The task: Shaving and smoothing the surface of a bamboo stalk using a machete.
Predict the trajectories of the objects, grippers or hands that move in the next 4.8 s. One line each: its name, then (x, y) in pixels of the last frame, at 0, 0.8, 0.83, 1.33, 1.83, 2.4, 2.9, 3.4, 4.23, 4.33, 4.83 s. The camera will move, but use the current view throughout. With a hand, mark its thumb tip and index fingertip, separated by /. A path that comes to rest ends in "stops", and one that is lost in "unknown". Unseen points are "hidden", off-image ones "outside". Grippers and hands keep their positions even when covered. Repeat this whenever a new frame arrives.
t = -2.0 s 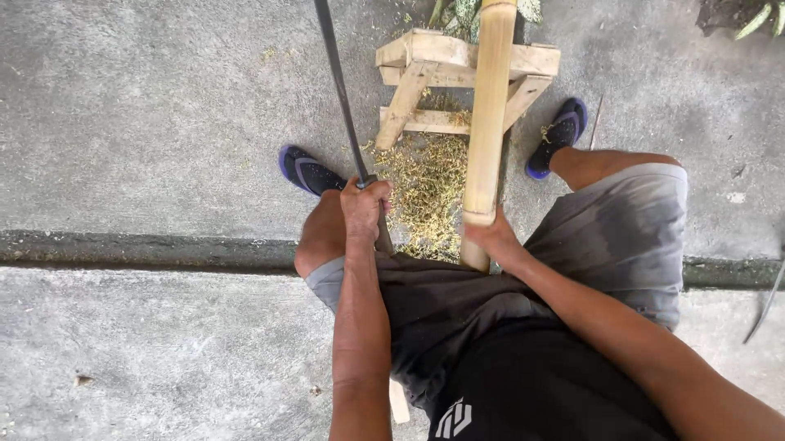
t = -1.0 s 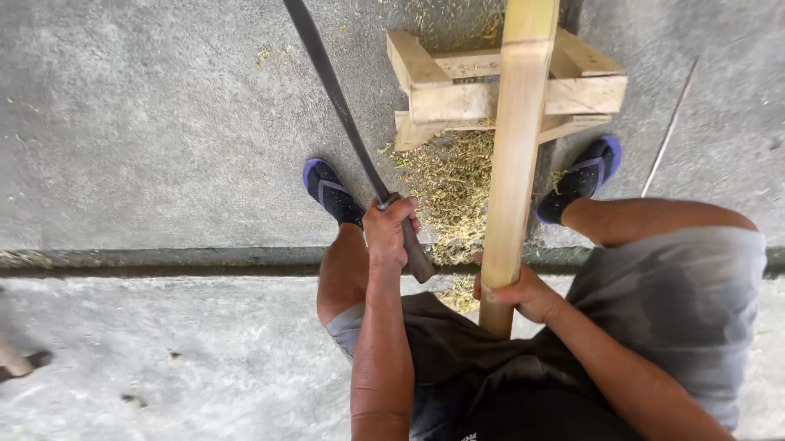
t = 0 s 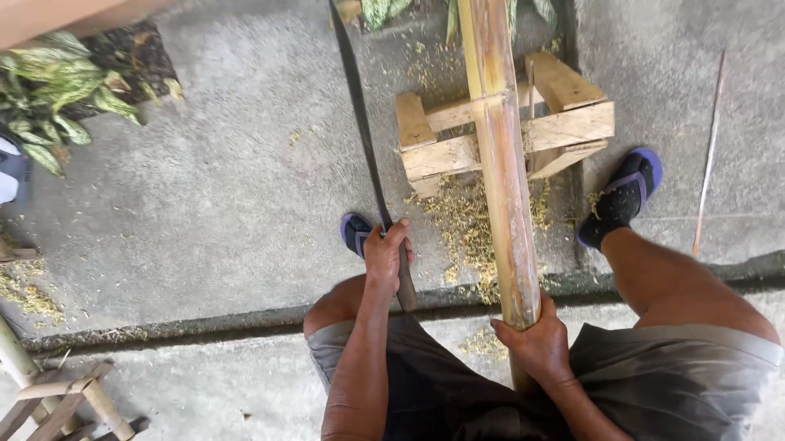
machete with wooden handle: (370, 153) (419, 202) (418, 203) (431, 245) (417, 234) (397, 196) (424, 115) (418, 105) stops
long yellow bamboo stalk: (500, 153) (482, 140) (479, 140) (475, 151) (473, 156) (487, 158) stops
left hand: (407, 221)/(403, 227) (444, 263)/(439, 262) (446, 262)/(441, 262) (459, 289)/(451, 289) (439, 268)/(440, 270) (393, 242)/(406, 258) (403, 137)/(379, 159) (416, 116)/(391, 134) (406, 131)/(395, 116) (405, 128)/(392, 117) (412, 128)/(392, 116)
right hand: (495, 321)/(535, 288) (492, 327)/(529, 295) (491, 328)/(526, 295) (501, 333)/(527, 303) (498, 329)/(525, 295) (496, 278)/(520, 254) (531, 76)/(540, 45) (543, 62)/(558, 49) (524, 81)/(543, 53) (528, 77)/(546, 52) (527, 76)/(553, 45)

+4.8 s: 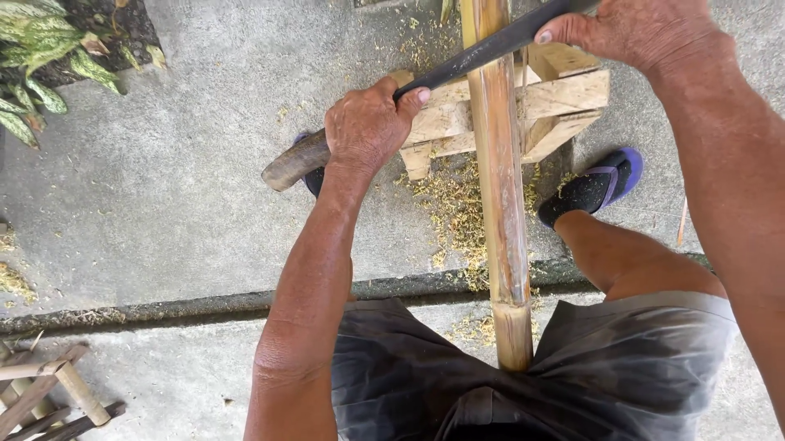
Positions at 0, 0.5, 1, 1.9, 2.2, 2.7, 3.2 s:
machete with wooden handle: (435, 76) (447, 74) (447, 66) (451, 95) (450, 105) (460, 189) (468, 292)
left hand: (427, 91)/(406, 81) (434, 90)/(399, 109) (434, 86)/(401, 108) (433, 111)/(406, 128) (435, 118)/(410, 127) (446, 208)/(414, 213) (458, 298)/(425, 296)
right hand: (548, 41)/(576, 9) (548, 39)/outside (541, 45)/(588, 6) (544, 67)/(584, 36) (544, 79)/(583, 55) (533, 176)/(575, 139) (547, 291)/(585, 269)

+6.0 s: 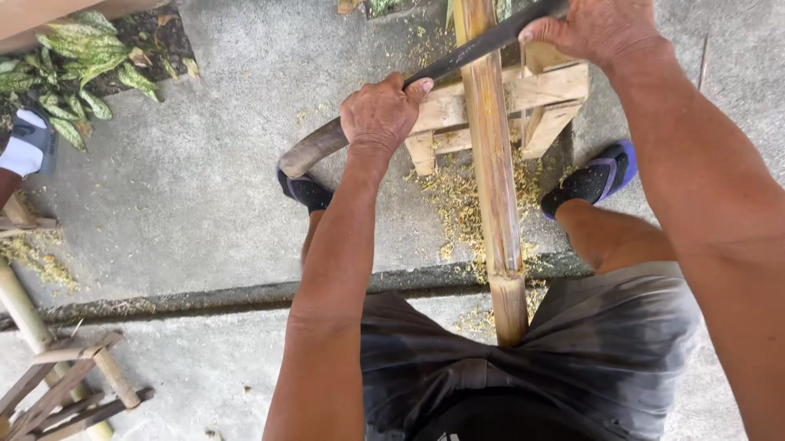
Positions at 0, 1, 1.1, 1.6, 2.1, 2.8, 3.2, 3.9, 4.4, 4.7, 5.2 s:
machete with wooden handle: (439, 70) (467, 280) (467, 278) (420, 84) (441, 138) (461, 281) (452, 166) (468, 261) (478, 284) (477, 242) (476, 265)
left hand: (430, 81)/(402, 94) (455, 286)/(428, 286) (456, 289)/(428, 289) (409, 97)/(382, 112) (426, 157)/(399, 167) (448, 289)/(419, 290) (433, 182)/(407, 185) (451, 275)/(421, 282) (462, 290)/(432, 293) (468, 265)/(437, 271) (468, 275)/(438, 279)
right hand: (528, 42)/(573, 10) (536, 274)/(573, 253) (538, 281)/(572, 258) unknown

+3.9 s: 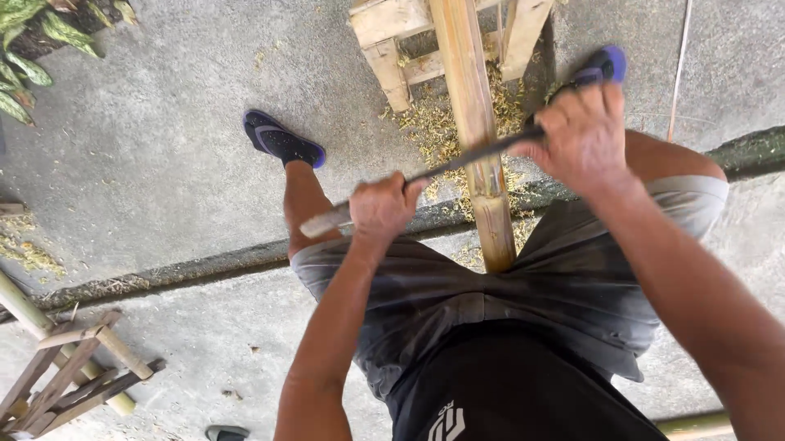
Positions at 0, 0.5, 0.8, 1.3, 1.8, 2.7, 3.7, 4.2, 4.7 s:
machete with wooden handle: (444, 168) (457, 193) (452, 150) (454, 175) (456, 169) (455, 176) (447, 180) (326, 255) (289, 259)
left hand: (428, 186)/(400, 201) (441, 202)/(413, 212) (445, 172)/(415, 186) (446, 185)/(417, 197) (447, 186)/(420, 196) (451, 190)/(420, 199) (437, 192)/(411, 202) (329, 288)/(331, 302) (301, 267)/(304, 285)
right hand: (507, 150)/(550, 126) (524, 173)/(562, 150) (530, 138)/(565, 110) (528, 161)/(561, 136) (532, 154)/(561, 124) (530, 169)/(568, 144) (524, 163)/(540, 120) (452, 234)/(436, 205) (417, 177)/(431, 125)

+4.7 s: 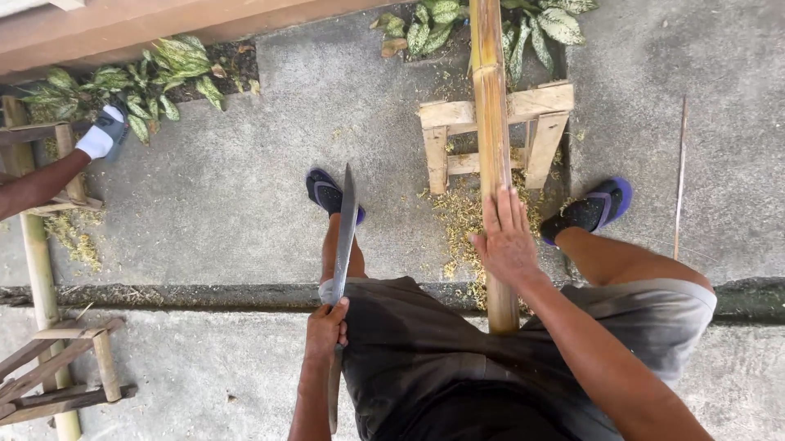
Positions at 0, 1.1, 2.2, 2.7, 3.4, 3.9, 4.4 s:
machete with wooden handle: (339, 288) (341, 286) (344, 283) (336, 284) (337, 249) (337, 258) (349, 269)
long yellow bamboo stalk: (493, 137) (493, 137) (491, 141) (505, 137) (511, 101) (509, 104) (515, 117)
left hand: (347, 298)/(344, 316) (347, 300)/(341, 319) (352, 294)/(348, 311) (356, 304)/(347, 316) (353, 283)/(339, 295) (355, 288)/(343, 299) (367, 289)/(353, 300)
right hand: (469, 234)/(487, 196) (527, 254)/(532, 235) (502, 236)/(503, 219) (494, 239)/(524, 213) (497, 218)/(523, 195) (495, 225)/(516, 197) (497, 219)/(513, 196)

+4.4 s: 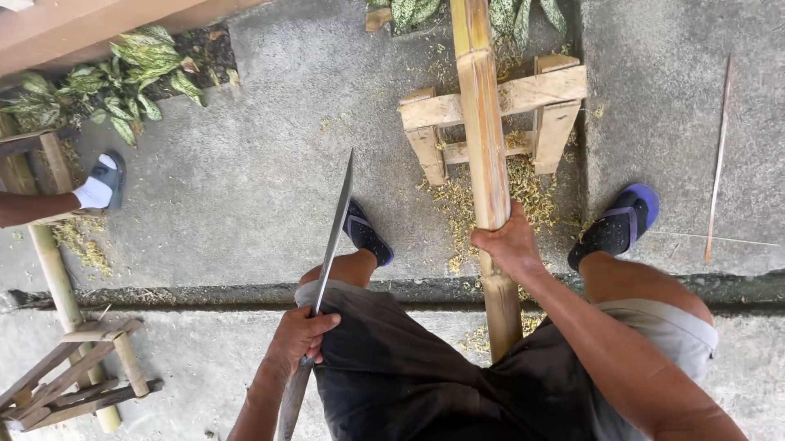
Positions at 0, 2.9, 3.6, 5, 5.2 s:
machete with wooden handle: (319, 294) (423, 66) (431, 96) (456, 244) (452, 209)
left hand: (338, 315)/(324, 326) (408, 74)/(394, 86) (413, 95)/(403, 100) (429, 257)/(409, 257) (426, 225)/(408, 232)
right hand: (475, 239)/(496, 209) (511, 25)/(525, 14) (519, 51)/(537, 34) (533, 239)/(563, 215) (530, 194)/(564, 172)

